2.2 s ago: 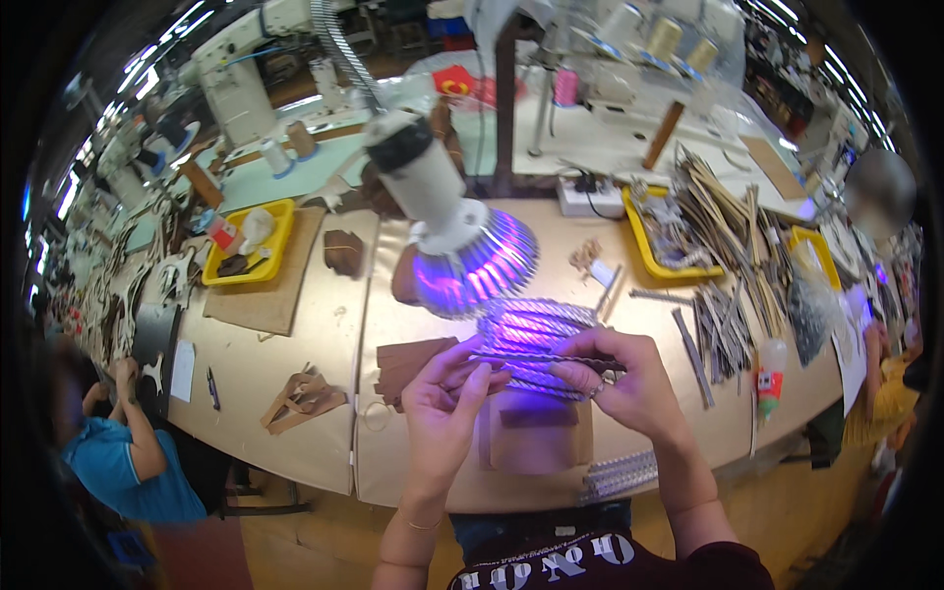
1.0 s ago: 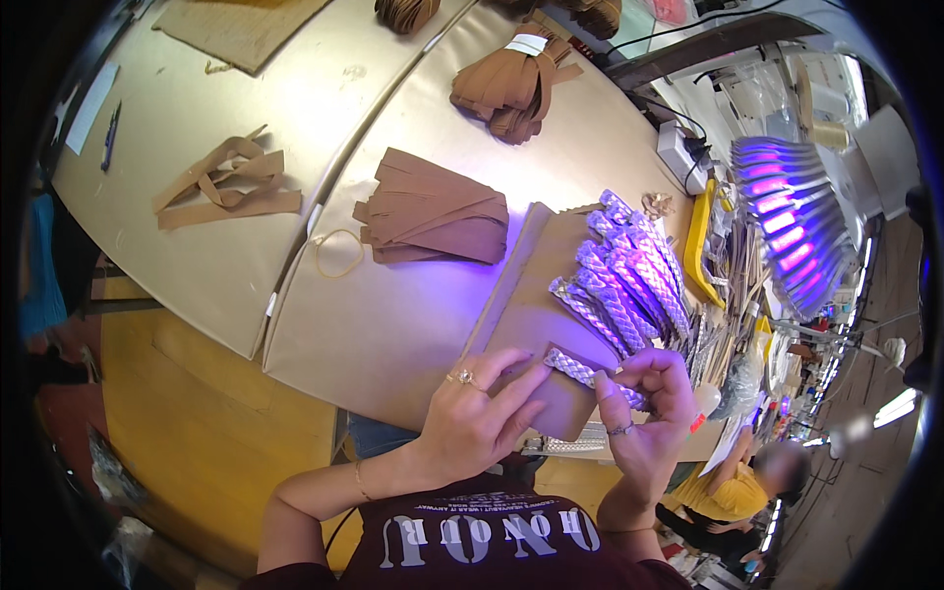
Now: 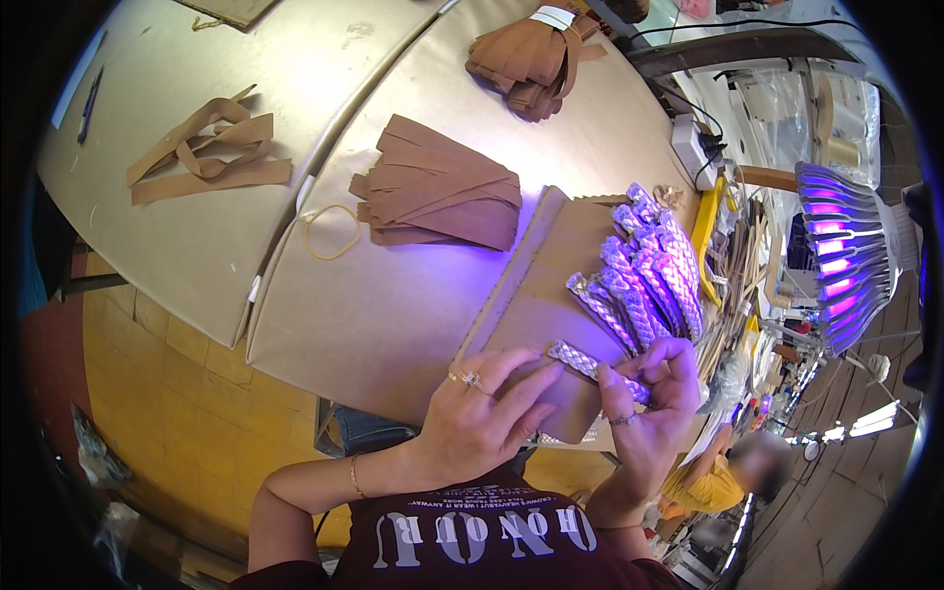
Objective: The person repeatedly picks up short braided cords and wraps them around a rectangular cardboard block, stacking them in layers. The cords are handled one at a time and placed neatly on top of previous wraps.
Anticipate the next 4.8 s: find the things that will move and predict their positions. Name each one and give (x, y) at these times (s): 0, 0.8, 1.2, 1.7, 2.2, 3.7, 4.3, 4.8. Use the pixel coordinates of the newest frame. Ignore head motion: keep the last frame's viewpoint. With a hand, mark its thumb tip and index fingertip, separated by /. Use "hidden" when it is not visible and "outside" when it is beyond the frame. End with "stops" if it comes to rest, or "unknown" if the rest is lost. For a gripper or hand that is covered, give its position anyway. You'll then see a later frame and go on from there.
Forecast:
silver braided cord: (596, 370) (598, 385) (577, 367) (563, 381) (554, 382) (662, 260) hidden hidden
brown backing strip: (590, 370) (590, 370) (590, 370) (579, 392) (574, 394) (667, 268) hidden hidden
brown backing strip: hidden hidden hidden hidden hidden hidden (451, 156) (598, 387)
left hand: (543, 406)/(555, 363) (528, 397)/(542, 353) (512, 384)/(524, 340) (534, 440)/(559, 384) (527, 442)/(548, 392) (435, 310)/(443, 279) (451, 170)/(444, 159) (544, 390)/(564, 389)
right hand: (604, 369)/(642, 363) (623, 397)/(629, 396) (598, 372)/(595, 376) (589, 392)/(583, 395) (592, 388)/(580, 396) (696, 311)/(691, 329) (693, 350)/(700, 354) (605, 411)/(618, 363)

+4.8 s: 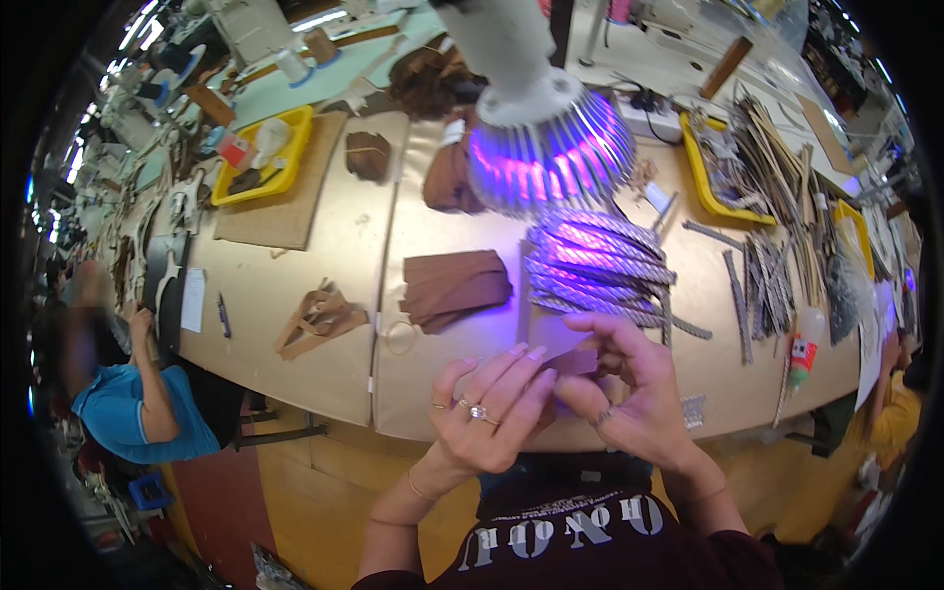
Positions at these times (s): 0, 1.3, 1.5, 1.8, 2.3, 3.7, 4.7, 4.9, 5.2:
brown backing strip: (568, 361) (589, 363) stops
silver braided cord: hidden hidden hidden (659, 410) (697, 380) (591, 338) (598, 361) stops
left hand: (532, 379)/(536, 371) (465, 363)/(469, 350) (446, 392)/(445, 378) (570, 480)/(581, 480) (590, 457)/(600, 438) (555, 344)/(572, 315) (572, 398)/(569, 369) stops
right hand: (570, 376)/(572, 336) (689, 338)/(698, 324) (687, 348)/(696, 334) (666, 416)/(672, 398) (701, 390)/(713, 380) (606, 353)/(610, 317) (594, 355)/(618, 342) stops

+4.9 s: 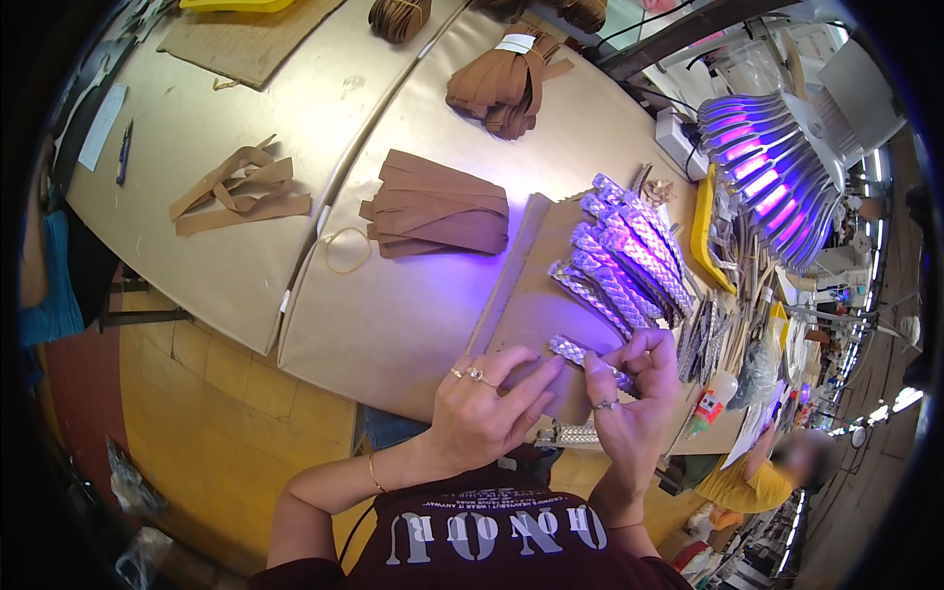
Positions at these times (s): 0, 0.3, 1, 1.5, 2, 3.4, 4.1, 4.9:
brown backing strip: (582, 363) (582, 363) (582, 363) (582, 363) (577, 370) (600, 352) hidden hidden
silver braided cord: (593, 364) (593, 364) (603, 372) (577, 365) (569, 362) (591, 344) hidden hidden
left hand: (540, 391)/(555, 361) (543, 392)/(558, 358) (541, 388)/(551, 343) (525, 383)/(540, 339) (545, 423)/(559, 370) (532, 434)/(528, 403) (460, 227)/(460, 201) (435, 235)/(428, 217)
right hand: (590, 356)/(624, 353) (590, 356)/(624, 355) (622, 374)/(631, 381) (595, 367)/(598, 379) (582, 369)/(593, 375) (645, 363)/(639, 376) (646, 361)/(651, 385) (446, 352)/(461, 318)

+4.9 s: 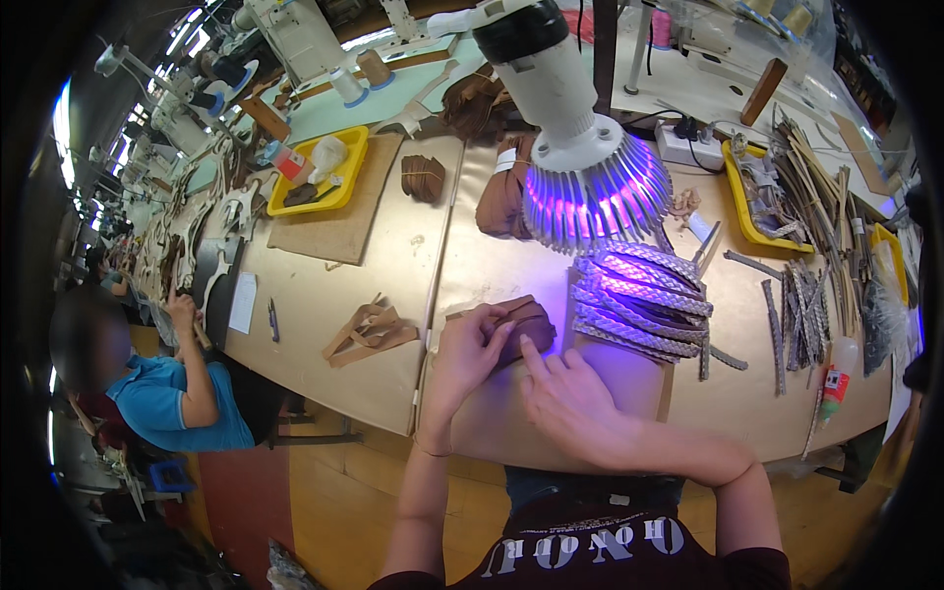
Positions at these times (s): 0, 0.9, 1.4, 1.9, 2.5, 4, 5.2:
brown backing strip: (494, 310) (438, 313) (614, 422) (622, 397) stops
silver braided cord: hidden hidden hidden hidden (685, 454) (640, 385) (628, 386)
left hand: (510, 327)/(502, 316) (440, 300)/(438, 287) (589, 440)/(592, 412) (566, 385)/(561, 359) (509, 420)/(513, 408) (582, 371)/(573, 345) (581, 378)/(583, 331)
right hand: (534, 409)/(541, 381) (532, 387)/(528, 361) (625, 440)/(632, 398) (660, 392)/(667, 383) (680, 463)/(698, 436) (698, 374)/(656, 392) (640, 398)/(636, 371)

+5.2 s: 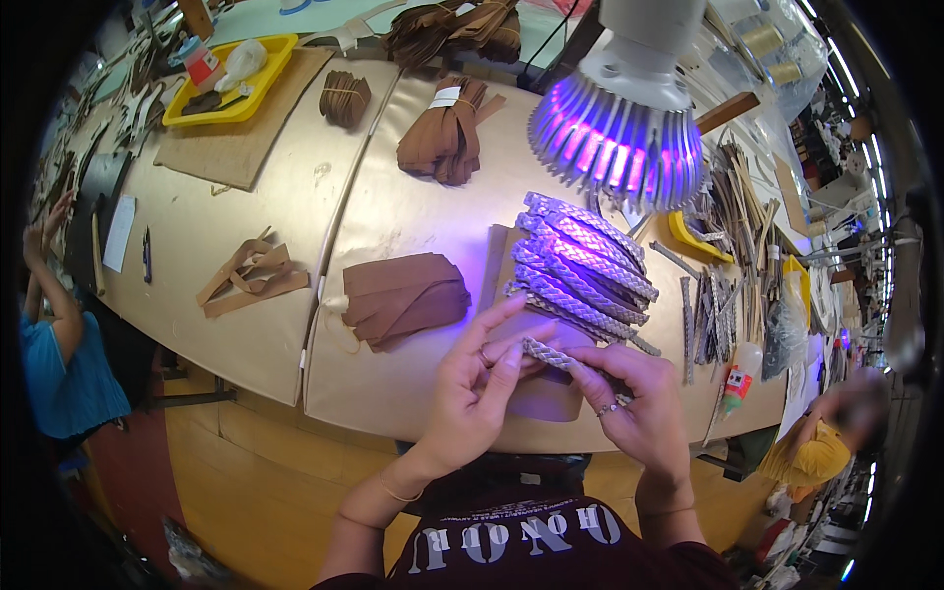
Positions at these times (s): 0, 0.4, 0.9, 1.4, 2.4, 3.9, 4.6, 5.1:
silver braided cord: (568, 364) (633, 316) (588, 398) (560, 366) (553, 370) (569, 368) (558, 370) (552, 368)
left hand: (518, 352)/(520, 298) (543, 389)/(543, 333) (534, 406)/(545, 375) (541, 411)/(529, 373) (550, 422)/(540, 378) (522, 377)/(530, 355) (518, 380)/(526, 360) (503, 373)/(504, 348)
right hand: (578, 377)/(574, 348) (628, 313)/(706, 250) (600, 410)/(611, 372) (569, 367)/(580, 330) (557, 366)/(579, 333) (571, 361)/(601, 335) (557, 369)/(587, 341) (548, 363)/(570, 343)

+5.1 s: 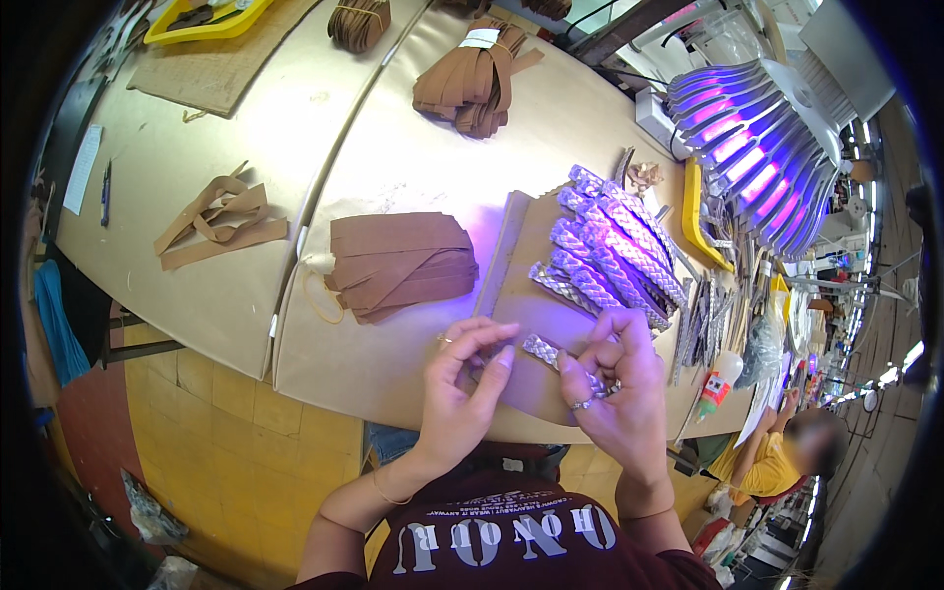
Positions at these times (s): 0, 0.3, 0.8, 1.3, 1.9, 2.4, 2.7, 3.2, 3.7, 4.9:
silver braided cord: (569, 366) (573, 372) (584, 384) (577, 380) (570, 372) (556, 371) (542, 368) (541, 358) (552, 362) (536, 359)
left hand: (508, 361)/(513, 333) (522, 383)/(536, 352) (511, 390)/(535, 363) (501, 392)/(537, 372) (494, 399)/(543, 375) (490, 400)/(540, 375) (482, 405)/(534, 376) (514, 415)/(550, 381) (541, 419)/(555, 376) (552, 418)/(549, 374)
right hand: (564, 359)/(594, 341) (562, 358)/(589, 336) (610, 394)/(623, 406) (615, 376)/(616, 399) (617, 379)/(618, 394) (600, 381)/(601, 394) (584, 377)/(583, 387) (579, 367)/(578, 393) (602, 373)/(585, 390) (575, 369)/(568, 375)

